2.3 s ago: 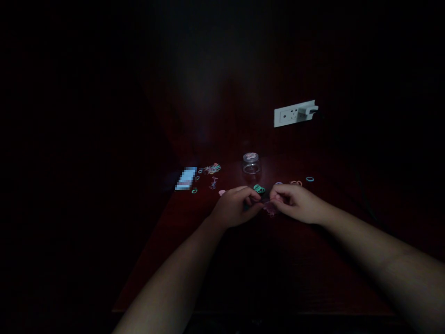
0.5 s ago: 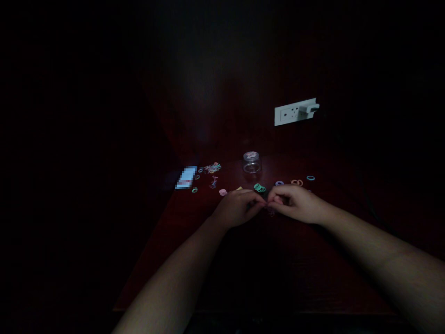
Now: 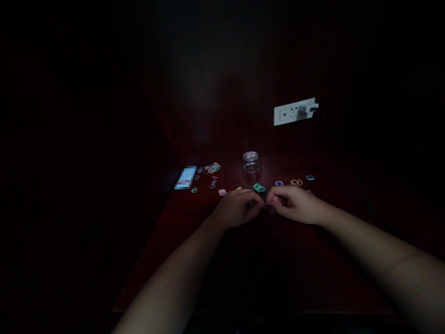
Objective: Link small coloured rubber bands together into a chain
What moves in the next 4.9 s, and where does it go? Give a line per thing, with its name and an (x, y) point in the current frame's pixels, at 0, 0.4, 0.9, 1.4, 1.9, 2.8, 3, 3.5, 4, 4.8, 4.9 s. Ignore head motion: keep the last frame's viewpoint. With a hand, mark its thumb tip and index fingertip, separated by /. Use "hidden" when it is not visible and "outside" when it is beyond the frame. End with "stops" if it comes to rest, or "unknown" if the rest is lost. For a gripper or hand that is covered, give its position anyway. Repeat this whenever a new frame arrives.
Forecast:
small purple rubber band: (266, 205) (266, 206) (266, 203) (267, 200) (301, 188) (299, 191) hidden hidden hidden hidden hidden
left hand: (261, 206)/(262, 206) (261, 207)/(262, 207) (260, 206)/(262, 206) (257, 205)/(259, 206) (248, 200)/(248, 202) (238, 192)/(238, 195) (233, 187)/(233, 190) (207, 187)/(211, 182) (209, 188)/(210, 187) (211, 180)/(212, 182) (218, 178)/(220, 180)
right hand: (269, 206)/(270, 208) (267, 210)/(271, 208) (269, 204)/(270, 208) (273, 200)/(275, 204) (304, 189)/(304, 192) (303, 189)/(298, 189) (301, 192)/(298, 194) (296, 179)/(294, 182) (293, 180)/(290, 182) (290, 181)/(288, 184) (285, 184)/(283, 187)

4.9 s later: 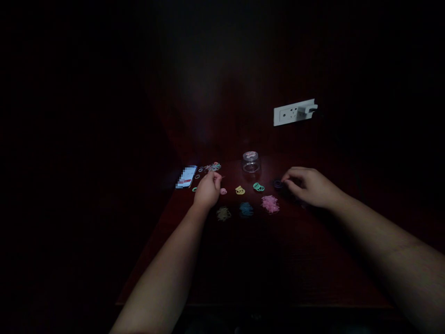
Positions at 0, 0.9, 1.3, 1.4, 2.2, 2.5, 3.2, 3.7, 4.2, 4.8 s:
small purple rubber band: (223, 177) (268, 199) stops
left hand: (219, 177)/(220, 179) (266, 203)/(266, 200) (263, 201)/(263, 200) stops
right hand: (285, 183)/(283, 185) (269, 200)/(273, 204) (270, 200)/(273, 203) (269, 202)/(272, 203) (272, 199)/(274, 201) (273, 199)/(274, 201) (272, 197)/(274, 202) (273, 197)/(275, 203) (273, 199)/(275, 203) (270, 200)/(272, 205)

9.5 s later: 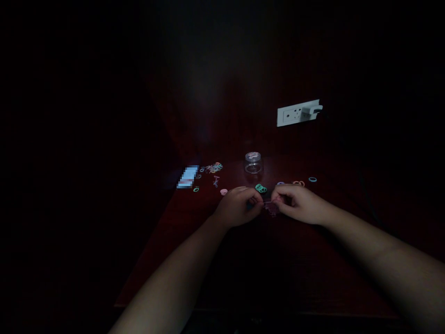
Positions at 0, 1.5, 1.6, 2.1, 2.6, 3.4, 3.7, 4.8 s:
small purple rubber band: (268, 202) (268, 202) (268, 203) (268, 202) (269, 200) (274, 196) (281, 195) hidden
left hand: (261, 204)/(260, 205) (261, 206)/(261, 206) (260, 205)/(260, 205) (260, 206)/(260, 206) (257, 205)/(258, 205) (254, 201)/(254, 201) (253, 201)/(253, 202) (211, 188)/(213, 183)
right hand: (275, 205)/(276, 208) (274, 205)/(276, 208) (274, 204)/(276, 208) (275, 204)/(277, 208) (277, 203)/(280, 207) (281, 198)/(284, 201) (290, 195)/(291, 198) (309, 177)/(306, 179)

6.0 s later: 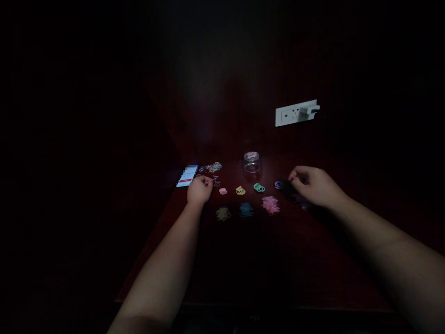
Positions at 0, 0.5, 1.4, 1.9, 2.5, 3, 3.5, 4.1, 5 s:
small pale blue-green rubber band: (213, 182) (234, 180) (266, 197) (265, 198) (266, 199) (266, 199) (266, 200) (242, 201) hidden
left hand: (211, 182)/(212, 184) (229, 181)/(229, 184) (260, 200)/(260, 200) (261, 200)/(260, 200) (260, 201)/(260, 201) (260, 201)/(260, 202) (259, 201)/(261, 203) (237, 201)/(240, 203) (205, 181)/(210, 182)
right hand: (292, 180)/(290, 183) (280, 188)/(279, 190) (272, 198)/(273, 203) (271, 200)/(273, 204) (272, 201)/(274, 203) stops

